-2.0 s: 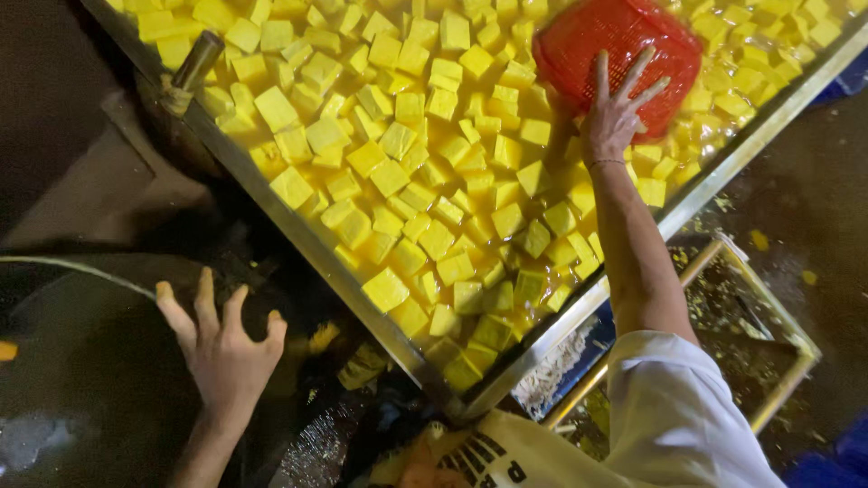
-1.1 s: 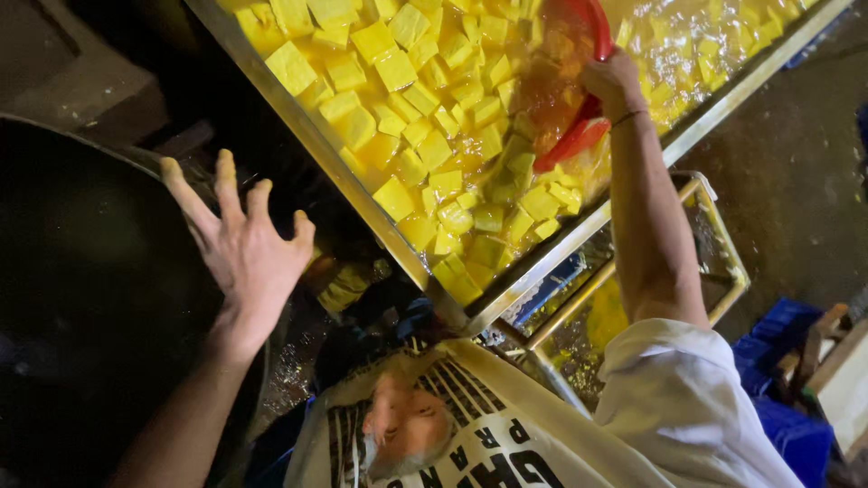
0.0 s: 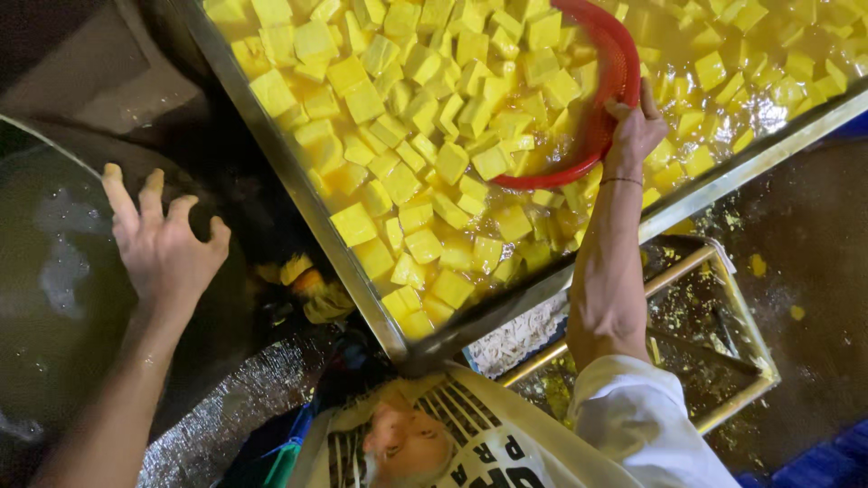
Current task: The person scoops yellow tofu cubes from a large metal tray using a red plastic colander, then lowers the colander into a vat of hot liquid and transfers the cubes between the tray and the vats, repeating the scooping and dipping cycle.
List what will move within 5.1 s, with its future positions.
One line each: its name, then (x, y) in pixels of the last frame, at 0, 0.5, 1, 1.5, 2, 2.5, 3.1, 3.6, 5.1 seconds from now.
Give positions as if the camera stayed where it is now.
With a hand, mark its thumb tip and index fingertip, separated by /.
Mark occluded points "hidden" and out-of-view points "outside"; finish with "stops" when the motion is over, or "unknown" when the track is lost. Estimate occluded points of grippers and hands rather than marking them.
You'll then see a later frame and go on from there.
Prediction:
red plastic colander: (559, 92) (596, 97) (586, 114) (582, 105) (545, 92) (547, 90) (434, 112) outside outside
left hand: (210, 226)/(190, 210) (204, 226)/(184, 209) (200, 236)/(183, 222) (193, 230)/(178, 215) (311, 187)/(285, 155) (488, 105)/(476, 103) (337, 215)/(330, 180) outside outside
right hand: (617, 89)/(652, 59) (677, 122)/(712, 86) (629, 78)/(628, 50) (612, 97)/(643, 56) (607, 113)/(632, 83) (612, 113)/(631, 82) (577, 155)/(584, 101) outside outside

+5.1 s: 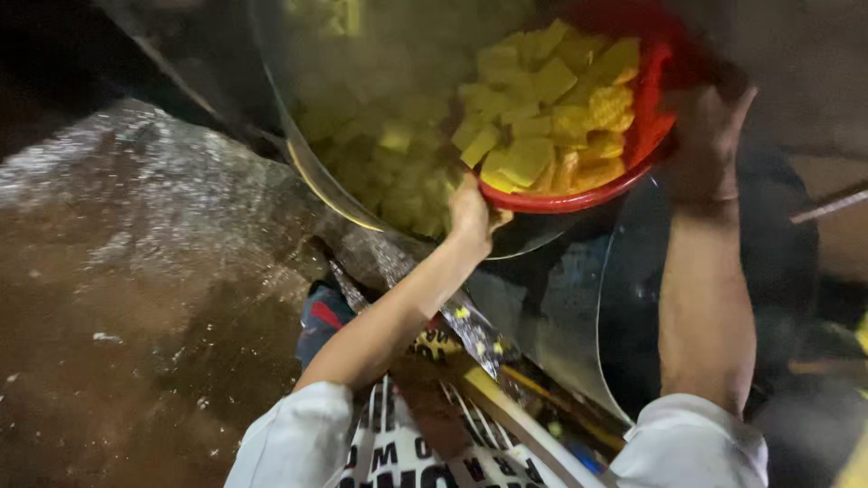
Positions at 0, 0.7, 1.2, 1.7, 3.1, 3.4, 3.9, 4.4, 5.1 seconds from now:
red plastic colander: (576, 106) (663, 137) (719, 295) (548, 144) (573, 230) outside outside outside outside
left hand: (469, 165)/(495, 172) (571, 207)/(581, 211) (477, 235)/(460, 222) (388, 130)/(368, 114) (485, 100)/(491, 58) (588, 422)/(606, 393) unknown
right hand: (682, 82)/(673, 46) (664, 152)/(680, 126) (694, 368)/(704, 345) (641, 172)/(660, 144) (611, 289)/(638, 278) outside outside outside outside

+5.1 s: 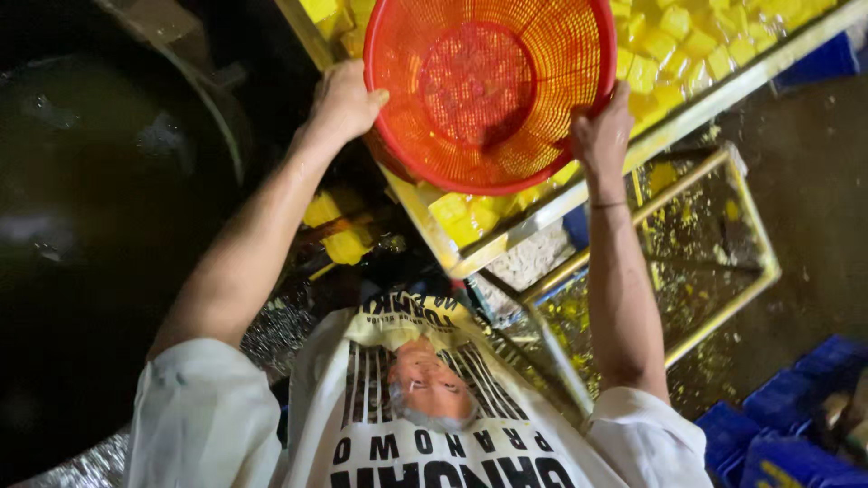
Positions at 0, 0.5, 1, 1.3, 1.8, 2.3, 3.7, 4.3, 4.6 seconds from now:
red plastic colander: (488, 75) (595, 58) (698, 30) (654, 36) (599, 79) (562, 66) (556, 36) (587, 17) (585, 17)
left hand: (395, 89)/(385, 69) (409, 57)/(404, 39) (220, 164)/(123, 108) (236, 164)/(134, 109) (270, 166)/(160, 109) (247, 169)/(138, 115) (431, 116)/(386, 71) (538, 51)/(514, 28) (519, 84)/(503, 43)
right hand: (588, 98)/(606, 75) (715, 54)/(758, 11) (708, 32)/outside (638, 79)/outside (565, 94)/(631, 38) (593, 51)/(603, 37) (620, 50)/(653, 16) (649, 48)/(660, 7) (655, 76)/(679, 28)

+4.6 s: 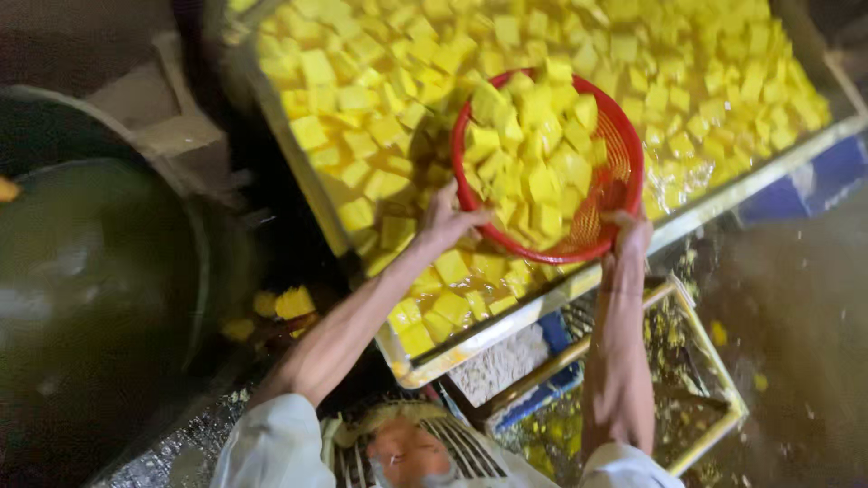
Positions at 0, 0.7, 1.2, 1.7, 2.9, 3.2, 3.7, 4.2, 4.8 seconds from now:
red plastic colander: (547, 165) outside outside hidden outside outside outside outside outside
left hand: (492, 210)/(481, 178) outside unknown
right hand: (607, 213)/(625, 178) (40, 177)/outside outside unknown

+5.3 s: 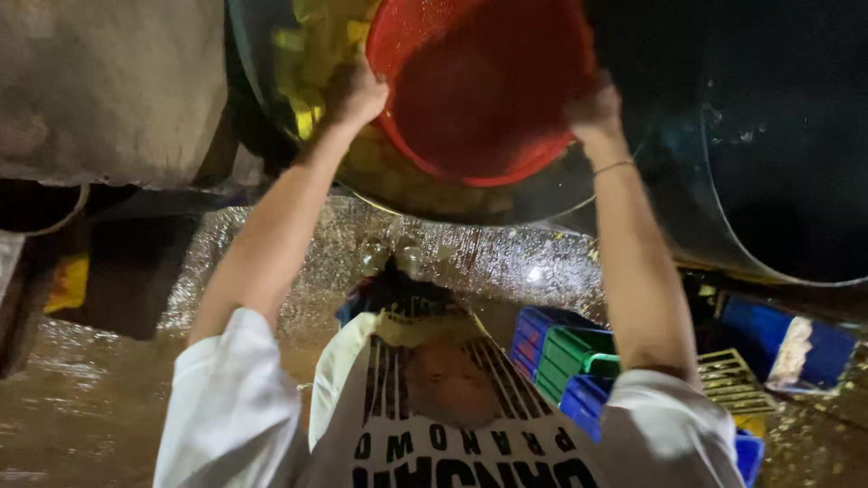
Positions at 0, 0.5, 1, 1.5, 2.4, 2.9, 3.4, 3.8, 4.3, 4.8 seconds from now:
red plastic colander: (481, 75) (768, 360) outside outside outside outside outside outside outside outside
left hand: (398, 55)/(373, 9) (674, 308)/(674, 260) (759, 480)/(796, 464) outside outside outside outside outside outside outside
right hand: (559, 100)/(590, 61) (749, 410)/(780, 394) outside (795, 485)/(792, 484) outside outside unknown

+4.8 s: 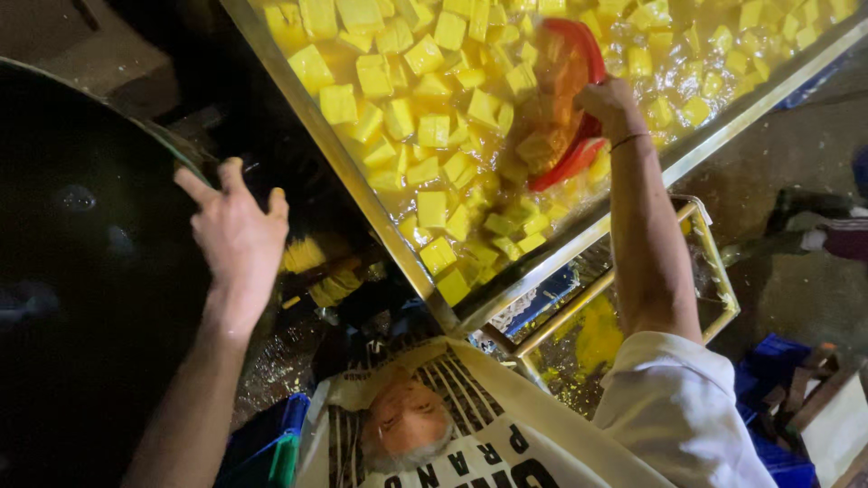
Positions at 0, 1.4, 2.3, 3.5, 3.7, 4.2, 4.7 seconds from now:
red plastic colander: (563, 106) (542, 80) (600, 69) outside hidden hidden outside
left hand: (281, 193)/(232, 162) (248, 186)/(197, 162) (552, 107)/(540, 86) outside outside outside outside
right hand: (571, 95)/(577, 89) (603, 98)/(626, 68) (655, 110)/(670, 69) outside unknown

